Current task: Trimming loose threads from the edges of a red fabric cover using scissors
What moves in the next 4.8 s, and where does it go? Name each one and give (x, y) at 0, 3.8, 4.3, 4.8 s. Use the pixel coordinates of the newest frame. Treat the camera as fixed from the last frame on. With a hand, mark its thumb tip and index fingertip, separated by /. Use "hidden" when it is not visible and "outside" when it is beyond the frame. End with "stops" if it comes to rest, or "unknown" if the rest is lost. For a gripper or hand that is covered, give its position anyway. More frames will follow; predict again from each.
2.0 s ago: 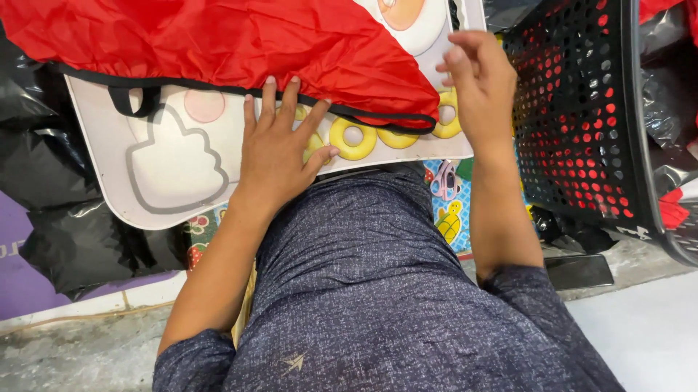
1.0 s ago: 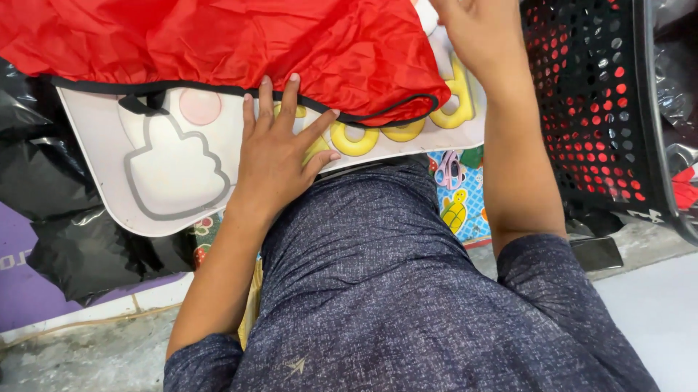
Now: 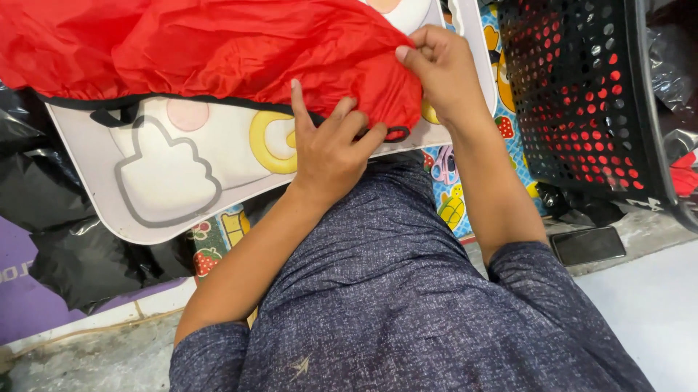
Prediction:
red fabric cover with black trim: (218, 52) (261, 40) (242, 33) (280, 44)
right hand: (398, 49)/(401, 56) (461, 33)/(492, 1) (365, 74)/(349, 70) (396, 83)/(385, 82)

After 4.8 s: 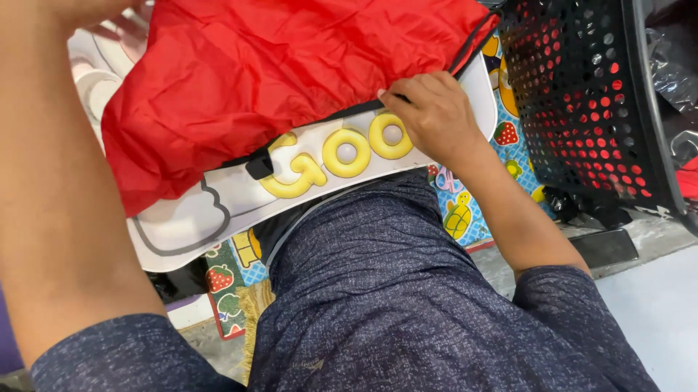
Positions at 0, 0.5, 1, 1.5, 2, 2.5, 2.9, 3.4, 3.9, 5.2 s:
red fabric cover with black trim: (278, 65) (254, 83) (248, 82) (237, 79) (232, 70) (227, 82) (218, 100) (223, 100) (219, 106) (250, 55)
right hand: (395, 97)/(384, 96) (354, 79)/(339, 81) (345, 80)/(343, 70) (341, 60)/(339, 61) (343, 58)/(345, 60) (350, 56)/(345, 63) (350, 54)/(339, 56) (349, 60)/(340, 59) (347, 60)/(337, 61) (312, 122)/(304, 81)

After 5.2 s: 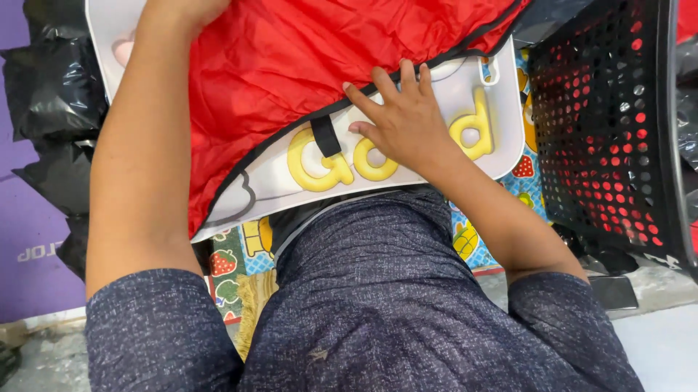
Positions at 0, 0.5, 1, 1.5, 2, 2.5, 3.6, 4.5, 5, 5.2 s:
red fabric cover with black trim: (305, 54) (331, 45) (315, 55) (292, 76) (279, 84) (270, 83) (265, 85) (268, 92) (262, 105) (261, 105)
right hand: (350, 126)/(351, 86) (354, 131)/(353, 87) (362, 114)/(361, 85) (320, 127)/(373, 81) (325, 133)/(354, 78) (342, 117)/(322, 105) (323, 108)/(317, 114) (345, 98)/(325, 101) (331, 103)/(328, 110) (331, 110)/(323, 113)

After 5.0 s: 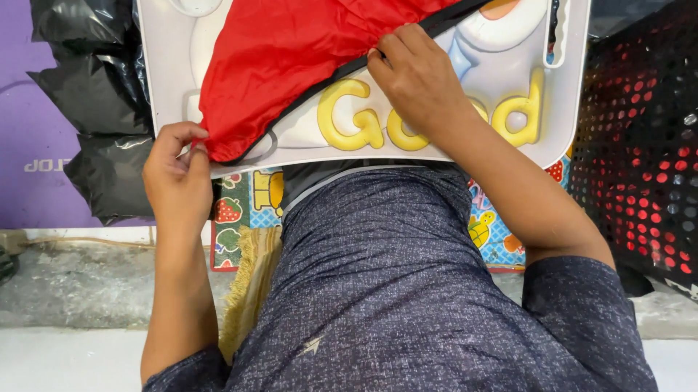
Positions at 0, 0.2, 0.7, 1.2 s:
left hand: (196, 149)/(204, 133) (185, 134)/(174, 130) (214, 131)/(187, 108) (220, 148)/(214, 126)
right hand: (385, 51)/(380, 59) (381, 61)/(373, 61) (372, 62)/(360, 62) (366, 57)/(350, 60)

